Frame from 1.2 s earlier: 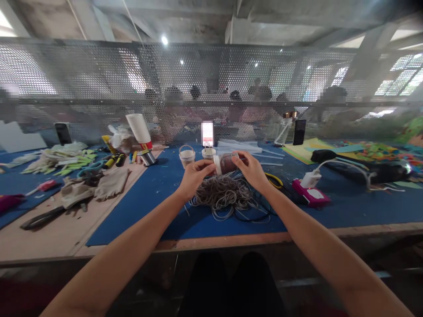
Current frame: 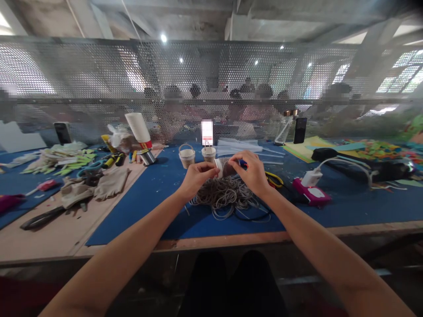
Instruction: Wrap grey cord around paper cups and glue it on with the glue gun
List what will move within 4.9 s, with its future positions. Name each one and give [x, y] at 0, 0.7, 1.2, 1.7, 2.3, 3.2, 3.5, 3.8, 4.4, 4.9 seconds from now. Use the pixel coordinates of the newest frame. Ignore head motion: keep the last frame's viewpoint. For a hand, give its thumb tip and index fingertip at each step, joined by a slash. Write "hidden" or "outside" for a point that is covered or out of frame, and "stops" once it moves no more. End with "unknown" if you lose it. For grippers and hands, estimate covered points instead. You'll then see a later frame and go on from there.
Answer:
paper cup wrapped in grey cord: [225, 168] [228, 170] [228, 171] [229, 171] [230, 173] [231, 175] [231, 175] [230, 172] [224, 162] [221, 164]
left hand: [221, 170]/[220, 172] [224, 174]/[222, 174] [226, 176]/[222, 177] [226, 175]/[222, 176] [226, 176]/[223, 178] [227, 178]/[223, 180] [226, 179]/[224, 181] [225, 176]/[223, 177] [217, 166]/[216, 167] [215, 164]/[213, 166]
right hand: [231, 162]/[231, 164] [231, 161]/[231, 164] [229, 161]/[229, 162] [232, 158]/[231, 161] [234, 157]/[232, 160] [233, 157]/[231, 161] [232, 158]/[231, 162] [232, 158]/[231, 162] [236, 154]/[237, 148] [231, 159]/[231, 153]

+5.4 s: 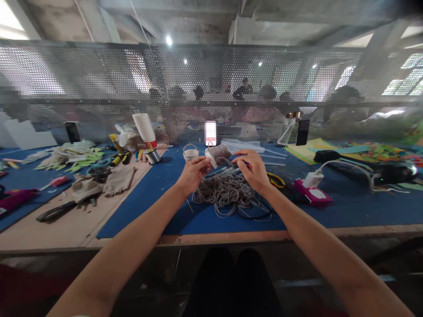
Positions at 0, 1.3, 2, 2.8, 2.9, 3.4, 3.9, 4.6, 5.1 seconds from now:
blue hot glue gun: [247, 164] [252, 151] [252, 144] [241, 145] [239, 145] [234, 159] [231, 163] stops
right hand: [239, 159]/[234, 163] [256, 156]/[258, 158] [249, 151]/[255, 147] [235, 153]/[233, 155] [233, 153]/[231, 155] [228, 165]/[229, 167] [225, 169]/[228, 172] stops

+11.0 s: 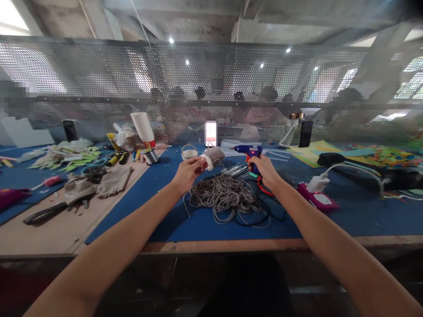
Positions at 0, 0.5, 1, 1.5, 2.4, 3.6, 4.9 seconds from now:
paper cup wrapped in grey cord: [213, 158] [213, 159] [213, 160] [213, 160] [221, 160] [223, 162] [228, 167]
blue hot glue gun: [250, 152] [250, 159] [248, 162] [247, 166] [243, 163] stops
left hand: [207, 159]/[204, 160] [209, 163]/[207, 164] [209, 163]/[207, 164] [209, 163]/[206, 164] [214, 163]/[210, 164] [218, 165]/[214, 166] [224, 171]/[221, 170]
right hand: [250, 161]/[249, 162] [250, 164]/[248, 170] [249, 165]/[254, 170] [251, 167]/[255, 170] [226, 171]/[231, 164] [233, 164]/[233, 165] [229, 160]/[228, 161]

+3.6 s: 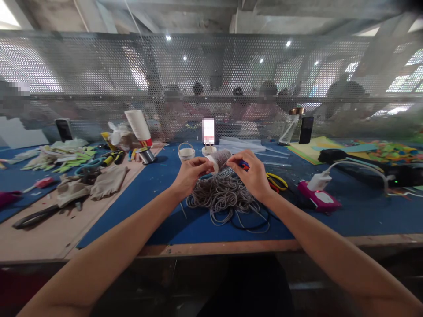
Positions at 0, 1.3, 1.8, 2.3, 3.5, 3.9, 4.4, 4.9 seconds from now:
paper cup wrapped in grey cord: [220, 161] [225, 166] [226, 167] [226, 168] [227, 169] [227, 169] [226, 170] [222, 159]
left hand: [215, 163]/[211, 165] [221, 170]/[218, 169] [222, 172]/[219, 170] [224, 172]/[220, 172] [223, 174]/[220, 173] [224, 174]/[220, 173] [225, 176]/[221, 175] [215, 163]/[212, 164]
right hand: [231, 162]/[230, 164] [227, 159]/[225, 159] [226, 158]/[225, 159] [225, 158]/[225, 159] [225, 157]/[225, 159] [226, 157]/[226, 159] [225, 158]/[225, 161] [231, 153]/[231, 148]

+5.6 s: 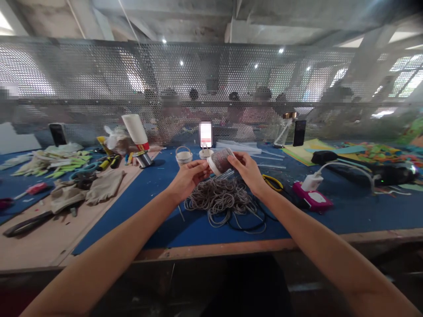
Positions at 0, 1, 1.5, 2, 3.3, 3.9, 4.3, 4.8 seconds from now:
paper cup wrapped in grey cord: [220, 161] [220, 164] [220, 167] [222, 164] [220, 162] [216, 162] [220, 165] [223, 171]
left hand: [210, 163]/[208, 166] [208, 163]/[207, 166] [207, 162]/[207, 166] [208, 163]/[207, 166] [207, 162]/[206, 165] [204, 161]/[202, 163] [210, 165]/[208, 168] [217, 174]/[217, 175]
right hand: [229, 157]/[230, 154] [225, 160]/[231, 157] [227, 159]/[229, 161] [220, 167]/[228, 152] [221, 170]/[226, 150] [237, 154]/[235, 148] [237, 156]/[231, 150] [229, 167]/[226, 167]

